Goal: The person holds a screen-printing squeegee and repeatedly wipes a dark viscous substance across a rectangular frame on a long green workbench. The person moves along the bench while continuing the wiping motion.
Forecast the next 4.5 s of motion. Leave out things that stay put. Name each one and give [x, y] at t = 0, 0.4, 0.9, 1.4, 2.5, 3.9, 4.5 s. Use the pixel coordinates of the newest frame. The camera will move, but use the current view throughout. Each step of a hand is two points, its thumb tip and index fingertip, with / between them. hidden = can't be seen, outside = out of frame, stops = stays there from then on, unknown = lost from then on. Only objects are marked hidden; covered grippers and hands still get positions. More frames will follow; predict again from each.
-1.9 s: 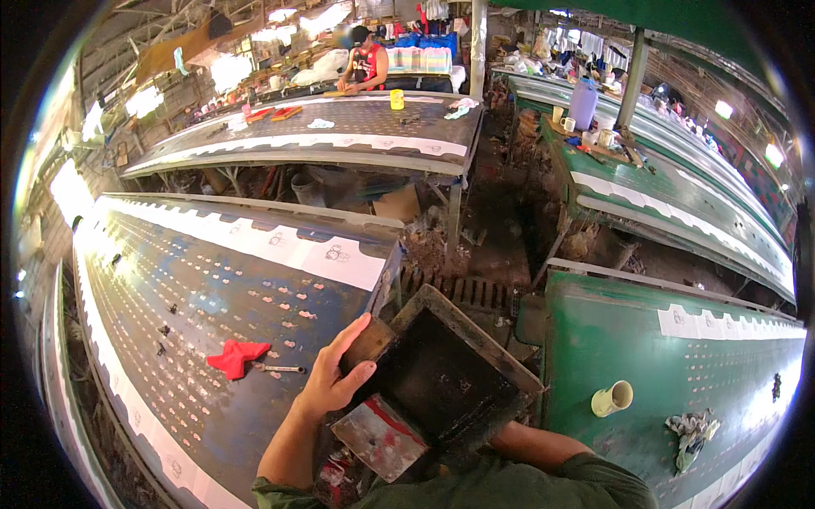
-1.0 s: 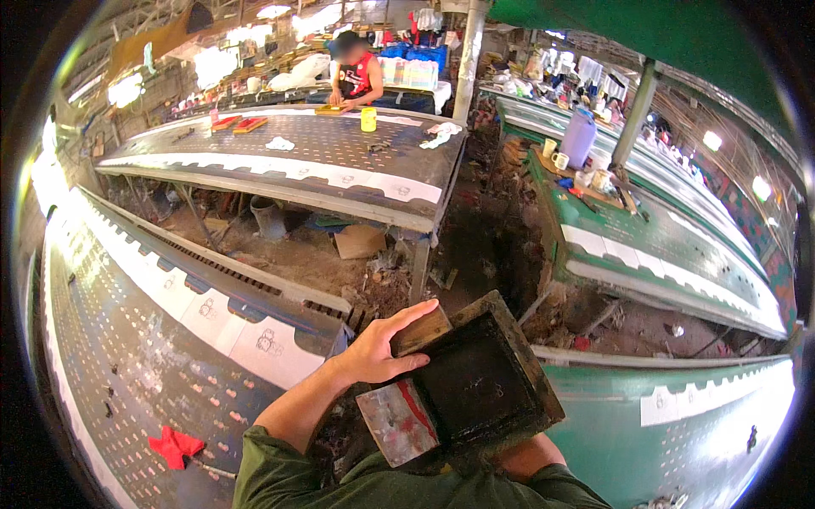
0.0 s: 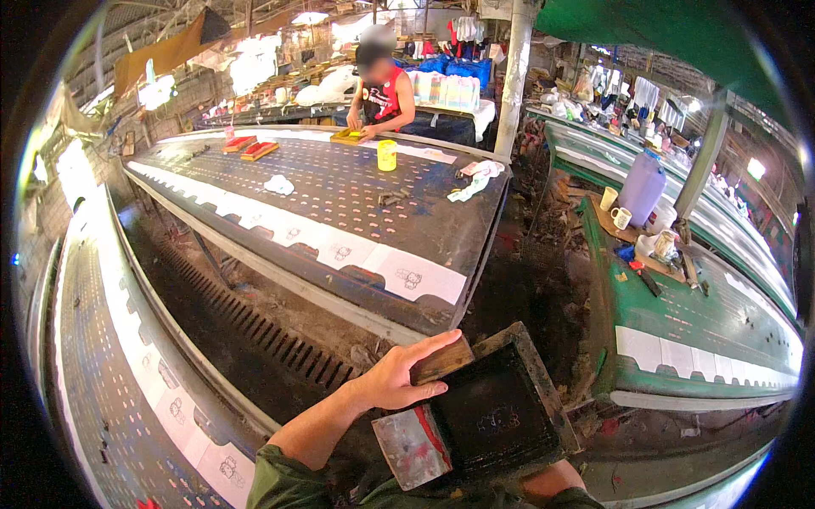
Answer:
wooden screen-printing frame with black ink: [490, 414] [509, 353] [529, 334] [518, 330] [529, 262] [580, 242] [588, 255]
metal squeegee with red stripe: [411, 447] [443, 393] [467, 353] [452, 344] [505, 318] [558, 279] [583, 299]
crumpled white rag: hidden [536, 425] hidden hidden [591, 405] outside hidden
left hand: [443, 390]/[455, 330] [464, 337]/[471, 282] [505, 312]/[526, 259] [495, 308]/[517, 258] [489, 259]/[468, 215] [555, 235]/[539, 208] [572, 246]/[555, 215]
right hand: [548, 403]/[527, 396] [556, 357]/[538, 352] [577, 357]/[560, 353] [566, 353]/[549, 349] [611, 409]/[598, 402] outside [654, 418]/[654, 413]

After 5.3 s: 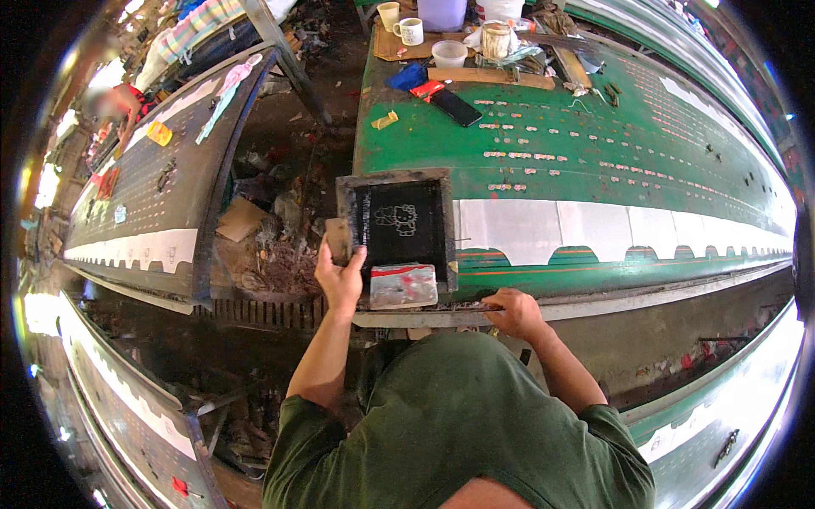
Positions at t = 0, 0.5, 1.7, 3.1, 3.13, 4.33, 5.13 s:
wooden screen-printing frame with black ink: [397, 238] [422, 252] [416, 252] [423, 257] [422, 258] [419, 249] [527, 249]
metal squeegee with red stripe: [402, 286] [425, 294] [421, 296] [415, 216] [414, 217] [417, 293] [517, 285]
left hand: [360, 248]/[335, 228] [389, 260]/[356, 234] [388, 261]/[355, 234] [377, 256]/[363, 238] [376, 257]/[363, 239] [385, 260]/[356, 229] [489, 260]/[461, 223]
right hand: [486, 312]/[485, 303] [475, 305]/[476, 280] [475, 310]/[472, 290] [433, 225]/[420, 215] [432, 226]/[418, 215] [468, 304]/[468, 291] [574, 302]/[571, 292]

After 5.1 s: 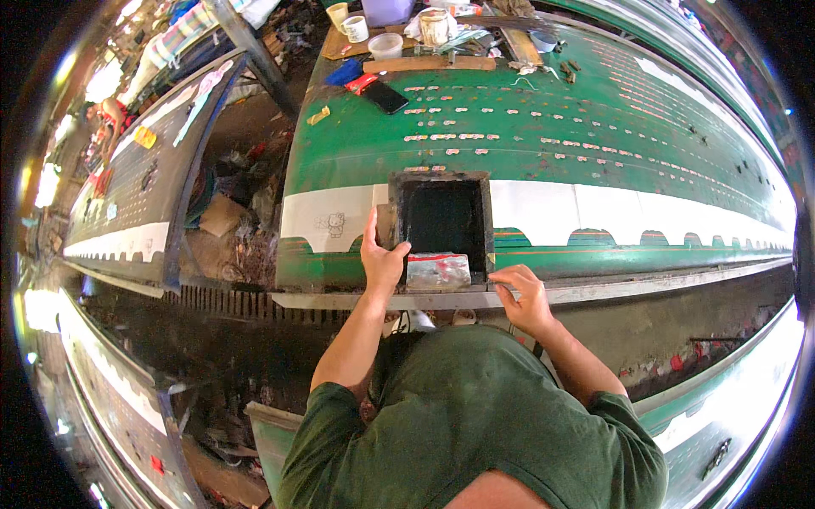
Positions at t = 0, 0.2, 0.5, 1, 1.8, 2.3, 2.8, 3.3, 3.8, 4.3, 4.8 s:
wooden screen-printing frame with black ink: [441, 232] [442, 230] [445, 230] [446, 233] [447, 229] [455, 226] [543, 231] stops
metal squeegee with red stripe: [438, 271] [440, 268] [438, 270] [441, 211] [440, 266] [451, 273] [539, 270] [549, 264] [545, 215] [545, 244] [546, 267]
left hand: [406, 244]/[377, 209] [406, 245]/[377, 209] [409, 244]/[379, 211] [401, 234]/[385, 212] [404, 233]/[385, 211] [418, 239]/[387, 206] [507, 242]/[479, 208] [508, 239]/[480, 206] [505, 229]/[485, 204] stops
right hand: [495, 288]/[490, 277] [463, 297]/[454, 280] [456, 284]/[441, 268] [460, 212]/[446, 204] [465, 277]/[439, 262] [507, 281]/[508, 265] [590, 284]/[588, 272] [557, 285]/[550, 269] [559, 216]/[547, 209] [561, 253]/[543, 240] [552, 295]/[546, 269]

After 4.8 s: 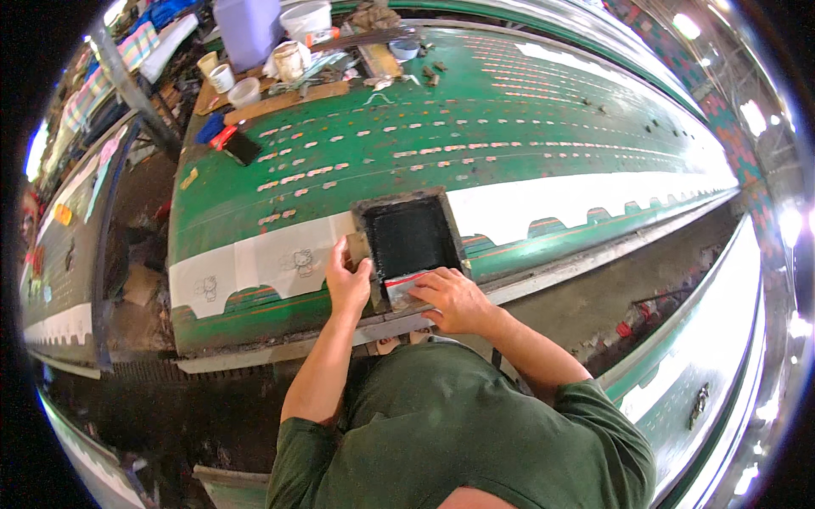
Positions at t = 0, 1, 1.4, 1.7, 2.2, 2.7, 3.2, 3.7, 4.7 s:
wooden screen-printing frame with black ink: [410, 247] [497, 226] [498, 225] [494, 221] [499, 224] [496, 227] [500, 227] [518, 216] [558, 210]
metal squeegee with red stripe: [413, 289] [501, 266] [520, 261] [509, 259] [503, 218] [490, 203] [509, 259] [520, 261] [575, 237]
left hand: [366, 257]/[344, 234] [464, 249]/[435, 216] [471, 248]/[440, 218] [471, 249]/[441, 219] [467, 232]/[442, 213] [462, 235]/[439, 215] [468, 235]/[442, 216] [490, 240]/[465, 209] [540, 226]/[518, 201]
right hand: [427, 316]/[411, 292] [545, 263]/[541, 254] [543, 268]/[542, 256] [527, 273]/[517, 258] [518, 214]/[506, 211] [508, 208]/[489, 200] [525, 267]/[510, 256] [560, 258]/[558, 246] [587, 238]/[580, 234]

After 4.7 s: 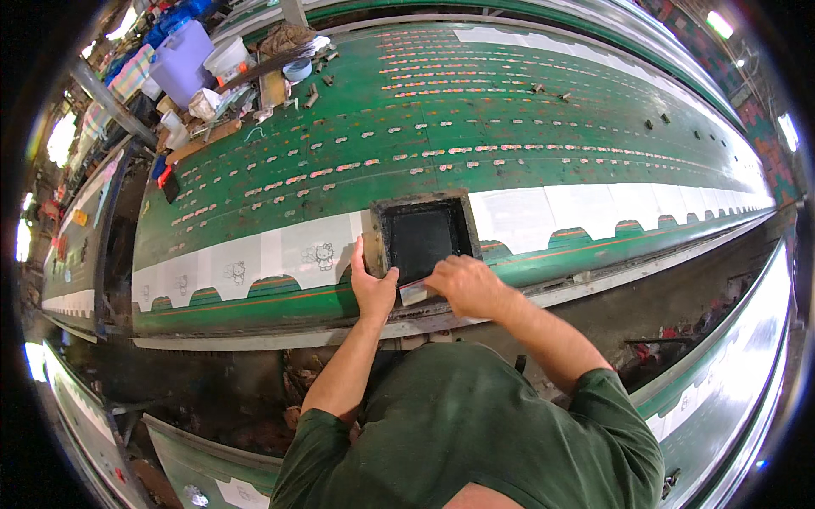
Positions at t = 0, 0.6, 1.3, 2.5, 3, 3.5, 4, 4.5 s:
wooden screen-printing frame with black ink: [425, 247] [427, 254] [426, 249] [518, 235] [521, 238] [515, 236] [513, 236] [528, 230]
metal squeegee with red stripe: [422, 289] [419, 249] [428, 294] [528, 266] [519, 220] [529, 271] [517, 274] [528, 275]
left hand: [392, 267]/[359, 237] [388, 262]/[367, 239] [391, 270]/[359, 236] [485, 247]/[457, 220] [483, 246]/[461, 219] [478, 242]/[457, 216] [478, 243]/[454, 220] [493, 254]/[468, 218]
right hand: [446, 291]/[432, 285] [442, 257]/[422, 244] [473, 293]/[474, 279] [550, 265]/[539, 261] [539, 226]/[521, 216] [541, 296]/[534, 276] [578, 281]/[579, 267] [573, 277]/[571, 261]

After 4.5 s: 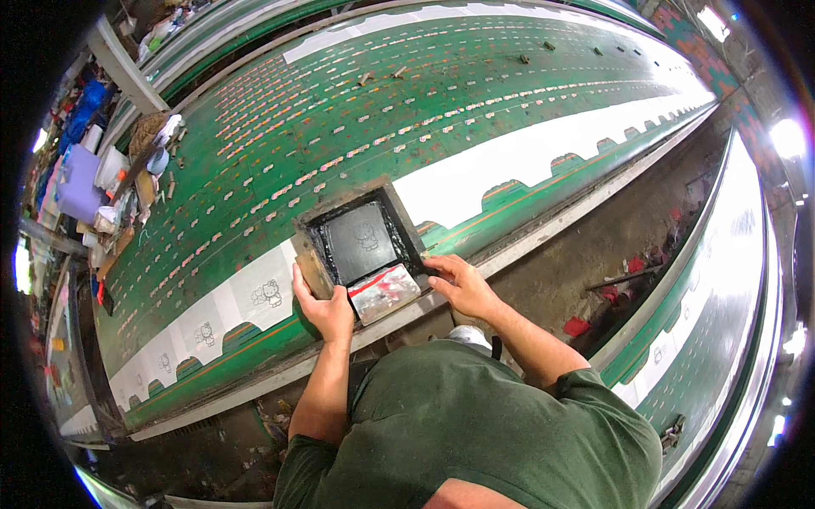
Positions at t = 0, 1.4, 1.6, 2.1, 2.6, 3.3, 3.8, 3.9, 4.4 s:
wooden screen-printing frame with black ink: [362, 249] [454, 210] [455, 211] [451, 210] [462, 198] [525, 172] stops
metal squeegee with red stripe: [383, 293] [454, 205] [435, 173] [467, 239] [481, 245] [553, 199] [546, 195] [539, 183] [509, 147]
left hand: [337, 285]/[297, 261] [420, 231]/[389, 216] [419, 231]/[391, 215] [419, 233]/[391, 216] [436, 231]/[397, 208] [507, 196]/[476, 174] [501, 190]/[471, 176] stops
right hand: [433, 280]/[428, 262] [473, 195]/[461, 196] [459, 174]/[440, 170] [494, 244]/[470, 234] [523, 224]/[518, 214] [578, 208]/[574, 194] [563, 192]/[553, 188] [554, 176]/[546, 175] [528, 147]/[509, 142]

